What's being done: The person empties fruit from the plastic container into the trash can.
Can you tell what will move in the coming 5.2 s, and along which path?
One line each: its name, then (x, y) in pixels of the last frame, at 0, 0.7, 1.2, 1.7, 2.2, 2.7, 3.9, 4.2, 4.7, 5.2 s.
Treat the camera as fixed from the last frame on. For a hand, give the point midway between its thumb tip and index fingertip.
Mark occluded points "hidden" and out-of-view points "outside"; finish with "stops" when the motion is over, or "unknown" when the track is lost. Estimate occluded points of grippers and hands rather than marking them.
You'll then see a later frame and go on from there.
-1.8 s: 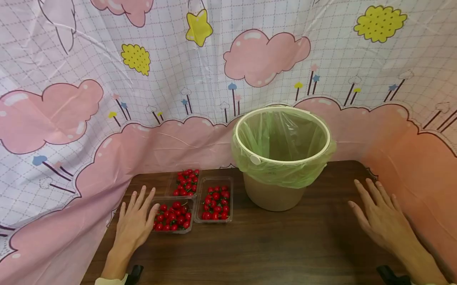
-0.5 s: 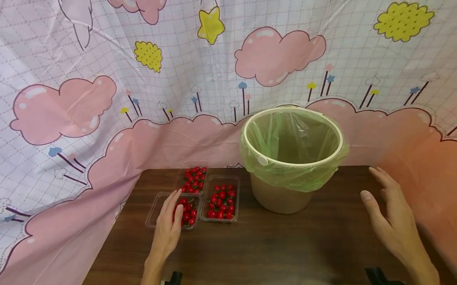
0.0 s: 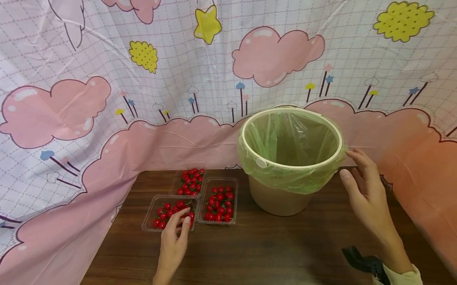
clear plastic container: (218, 201) (218, 201) (218, 201) (218, 201) (218, 201) (220, 201) (224, 204) (227, 208) (225, 207) (223, 207)
bunch of red cherry tomatoes: (220, 204) (220, 204) (220, 204) (220, 204) (220, 204) (221, 204) (225, 208) (228, 212) (226, 210) (223, 211)
left hand: (193, 211) (201, 223) (208, 224) (202, 217) (205, 212) (206, 209) (206, 211) (205, 219) (204, 214) (202, 213)
right hand: (346, 163) (335, 150) stops

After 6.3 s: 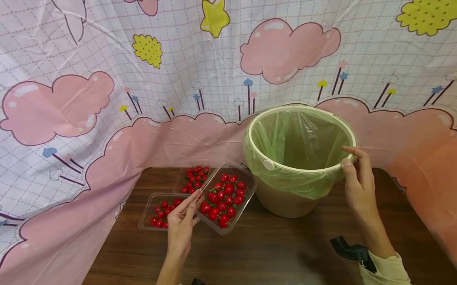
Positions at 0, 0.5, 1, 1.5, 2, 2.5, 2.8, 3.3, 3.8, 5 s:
clear plastic container: (224, 197) (223, 194) (223, 185) (220, 178) (210, 171) (209, 157) (216, 147) (232, 131) (250, 119) (273, 119)
bunch of red cherry tomatoes: (224, 199) (224, 198) (223, 187) (220, 182) (211, 176) (211, 161) (217, 152) (233, 135) (251, 125) (273, 126)
left hand: (201, 195) (199, 188) (198, 179) (194, 172) (183, 168) (181, 152) (186, 142) (203, 122) (222, 112) (256, 109)

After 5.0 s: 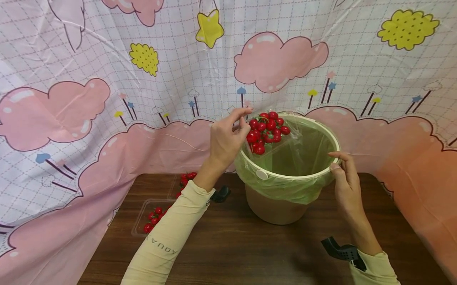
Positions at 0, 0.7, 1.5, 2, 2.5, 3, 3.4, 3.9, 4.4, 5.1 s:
clear plastic container: (266, 125) (269, 127) (272, 127) (272, 128) (258, 126) (218, 152) (205, 178) (200, 202) (212, 216) (216, 221)
bunch of red cherry tomatoes: (266, 131) (269, 134) (268, 141) hidden hidden hidden hidden hidden hidden hidden
left hand: (249, 116) (254, 115) (262, 120) (269, 121) (243, 120) (201, 145) (181, 179) (176, 210) (192, 223) (198, 229)

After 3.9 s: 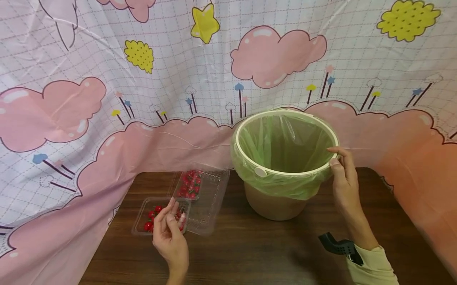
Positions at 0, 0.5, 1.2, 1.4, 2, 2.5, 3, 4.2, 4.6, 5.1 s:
clear plastic container: (199, 200) (212, 213) (215, 219) stops
left hand: (175, 209) (191, 221) (198, 226) (199, 227) (200, 232) (194, 241) (172, 243) (140, 220) (143, 217) (146, 217)

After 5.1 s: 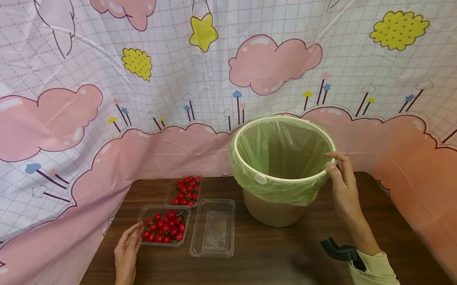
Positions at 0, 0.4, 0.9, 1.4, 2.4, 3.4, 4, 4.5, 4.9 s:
clear plastic container: (162, 226) (160, 226) (158, 227) (154, 227) (156, 214) (171, 189) (185, 161) (205, 141) (225, 129)
bunch of red cherry tomatoes: (164, 227) (162, 229) (160, 229) (156, 229) (156, 218) (171, 192) (185, 165) (205, 143) (225, 133)
left hand: (143, 225) (139, 226) (136, 226) (130, 226) (130, 210) (145, 175) (155, 145) (175, 119) (196, 108)

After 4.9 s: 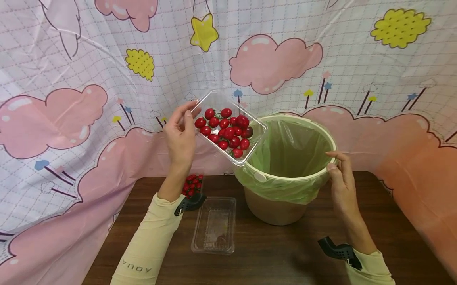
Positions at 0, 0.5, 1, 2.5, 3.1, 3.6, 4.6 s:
clear plastic container: (226, 128) (244, 122) (252, 124) (258, 131) (254, 129) (221, 125) (181, 191)
bunch of red cherry tomatoes: (225, 131) (245, 127) (252, 130) (263, 152) hidden hidden hidden
left hand: (197, 107) (219, 101) (234, 102) (251, 117) (243, 114) (195, 117) (150, 184)

